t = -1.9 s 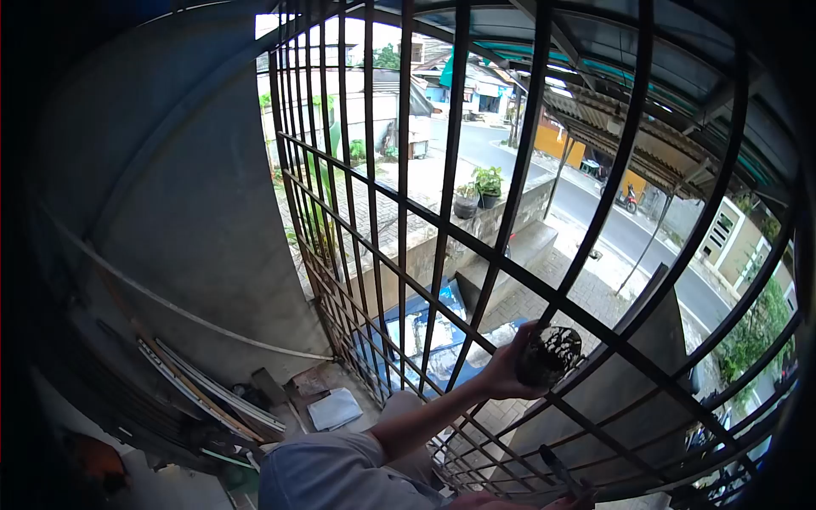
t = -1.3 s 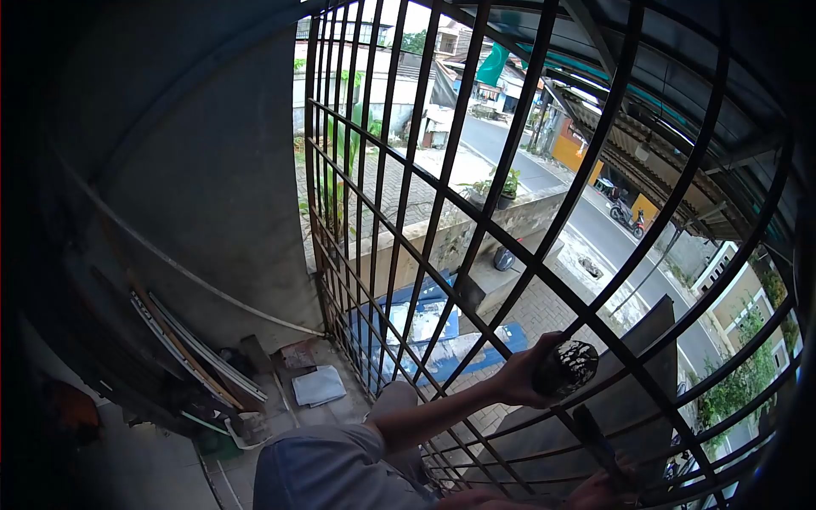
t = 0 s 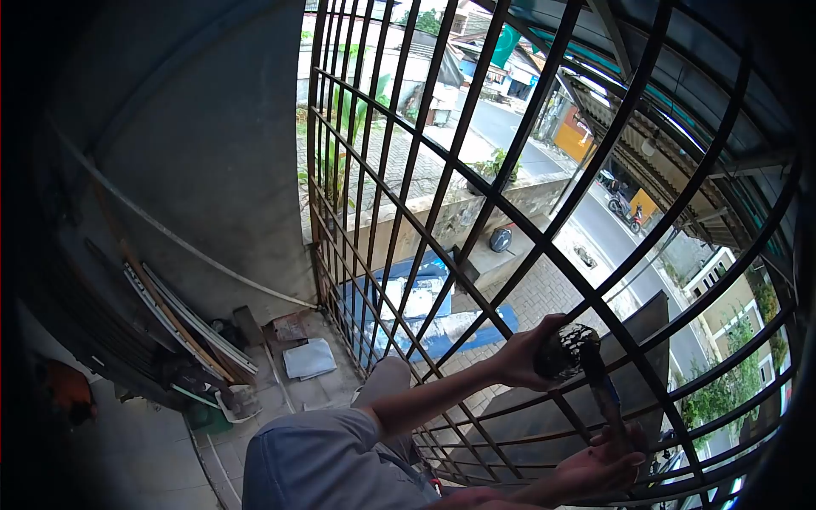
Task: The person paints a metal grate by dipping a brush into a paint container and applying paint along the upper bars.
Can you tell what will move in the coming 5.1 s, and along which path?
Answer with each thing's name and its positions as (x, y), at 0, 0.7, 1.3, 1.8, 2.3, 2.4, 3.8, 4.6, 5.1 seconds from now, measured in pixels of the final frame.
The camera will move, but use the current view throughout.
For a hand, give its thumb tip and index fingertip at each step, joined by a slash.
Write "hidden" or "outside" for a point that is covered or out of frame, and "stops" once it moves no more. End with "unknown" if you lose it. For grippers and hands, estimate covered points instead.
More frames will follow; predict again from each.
paintbrush with orange-tipped handle: (609, 405) (621, 396) (624, 397) (625, 399) (626, 402) (623, 402) (575, 361) (566, 359) (607, 382)
right hand: (645, 453)/(638, 421) (643, 439)/(628, 415) (640, 430)/(637, 413) (642, 430)/(633, 414) (650, 440)/(654, 425) (642, 429)/(647, 417) (569, 370)/(582, 350) (560, 365)/(571, 351) (616, 401)/(628, 391)

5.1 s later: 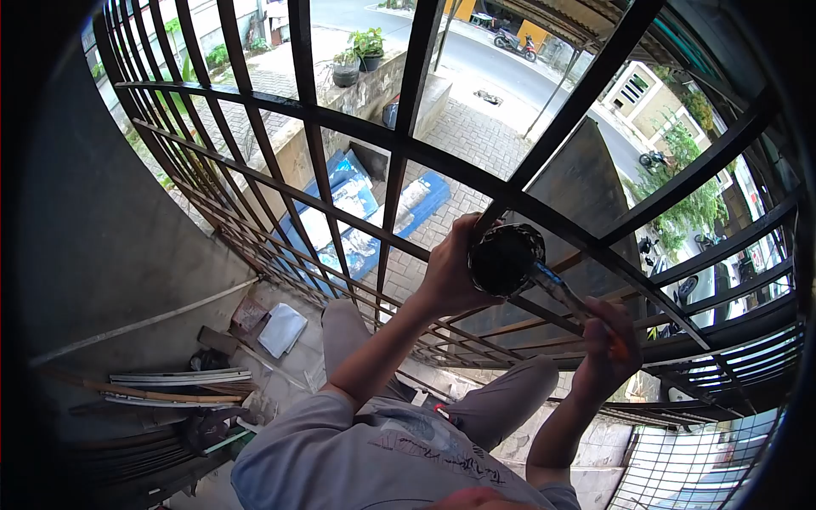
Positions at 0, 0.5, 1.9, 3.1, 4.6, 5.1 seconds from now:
paintbrush with orange-tipped handle: (566, 296) (594, 290) hidden hidden hidden hidden
right hand: (586, 322)/(597, 301) (640, 320)/(622, 306) unknown

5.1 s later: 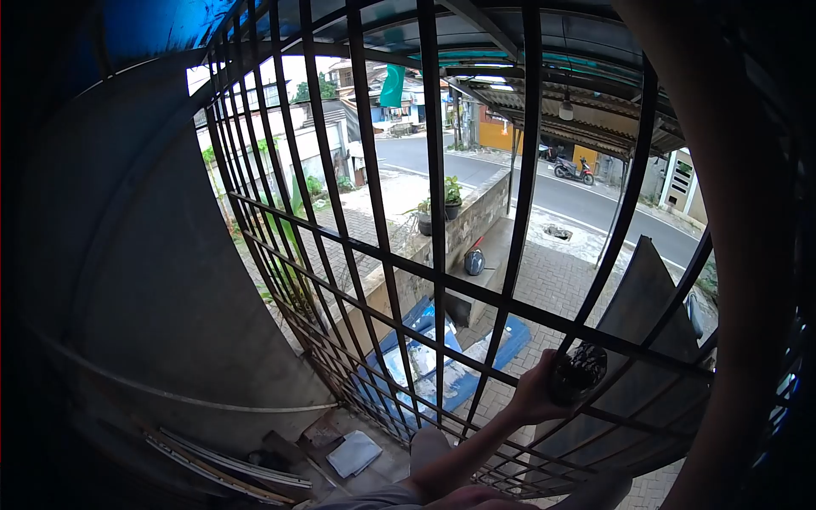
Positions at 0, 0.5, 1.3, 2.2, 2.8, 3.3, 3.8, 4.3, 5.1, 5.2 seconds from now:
paintbrush with orange-tipped handle: hidden hidden (439, 114) (469, 79) (470, 28) (456, 32) (464, 25) (433, 84) (384, 31) (381, 28)

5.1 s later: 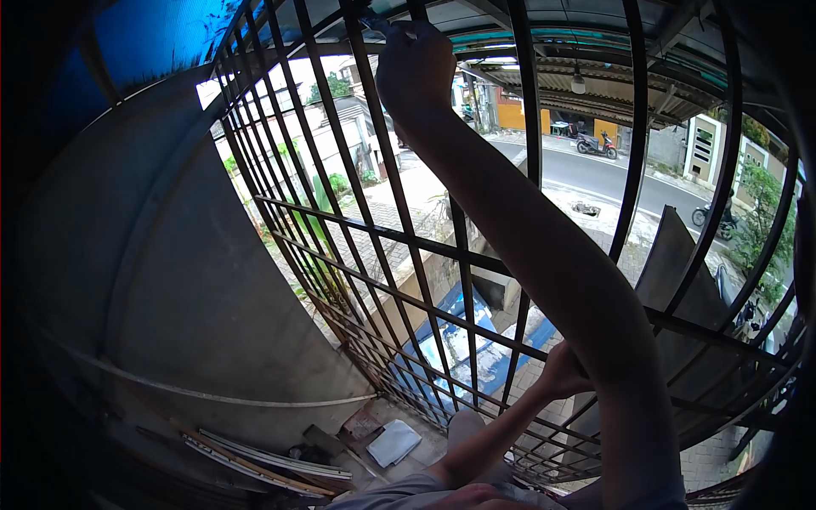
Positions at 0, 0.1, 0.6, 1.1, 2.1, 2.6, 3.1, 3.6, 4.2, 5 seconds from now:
black-stained paint cup: hidden hidden hidden hidden (588, 362) (592, 352) (604, 347) (610, 346) stops
paintbrush with orange-tipped handle: (379, 25) (376, 24) (372, 29) (367, 27) (366, 40) (372, 37) (370, 65) (375, 36) (375, 81) (356, 56)
left hand: (606, 381)/(597, 345) (606, 382)/(596, 345) (605, 383)/(594, 333) (603, 383)/(592, 319) stops
right hand: (394, 27)/(395, 28) (388, 25)/(388, 29) (383, 27)/(385, 28) (376, 26)/(370, 29) (373, 37)/(372, 42) (382, 33)/(382, 39) (383, 60)/(380, 58) (387, 46)/(389, 44) (384, 70)/(384, 68) (376, 54)/(391, 54)

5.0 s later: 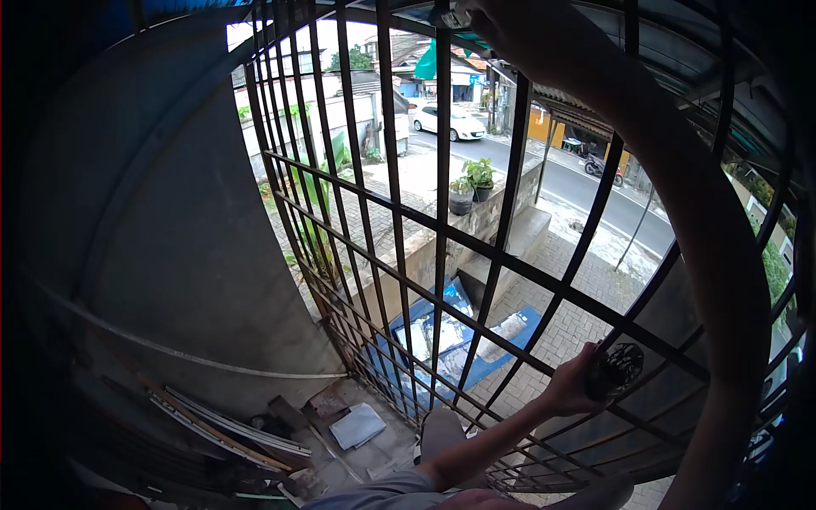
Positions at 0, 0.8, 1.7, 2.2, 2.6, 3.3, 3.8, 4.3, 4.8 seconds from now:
paintbrush with orange-tipped handle: (456, 18) (444, 6) (472, 67) hidden hidden hidden (439, 12) (444, 17) (450, 22)
right hand: (479, 23)/(494, 29) outside (529, 40)/(507, 48) outside outside outside outside outside (454, 5)/(471, 16)

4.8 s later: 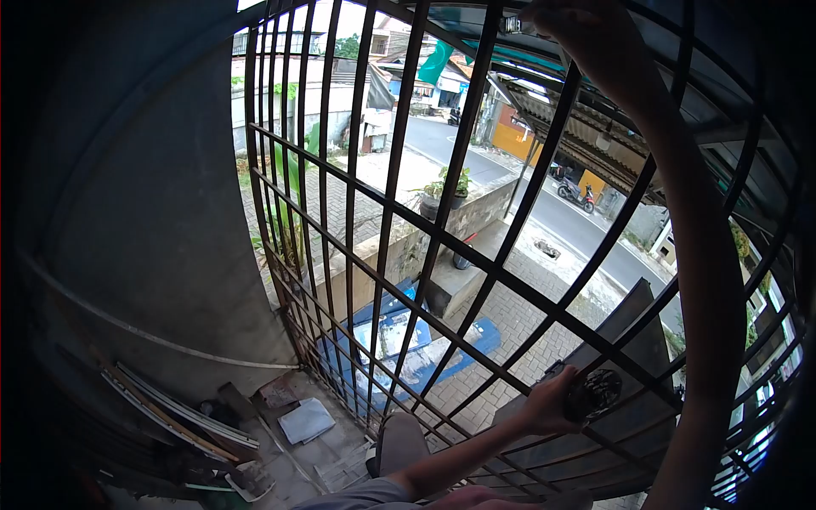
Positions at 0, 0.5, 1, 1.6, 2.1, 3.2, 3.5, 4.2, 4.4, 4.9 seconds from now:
paintbrush with orange-tipped handle: (518, 24) (517, 49) (504, 49) (495, 59) (488, 40) (484, 68) (489, 46) (500, 38) (512, 52) (506, 29)
right hand: (529, 10)/(539, 25) (540, 20)/(539, 33) (517, 43)/(515, 40) (502, 37)/(508, 44) (509, 30)/(524, 48) (501, 58)/(528, 72) (499, 52)/(527, 61) (513, 48)/(533, 58) (522, 42)/(542, 54) (526, 43)/(534, 50)

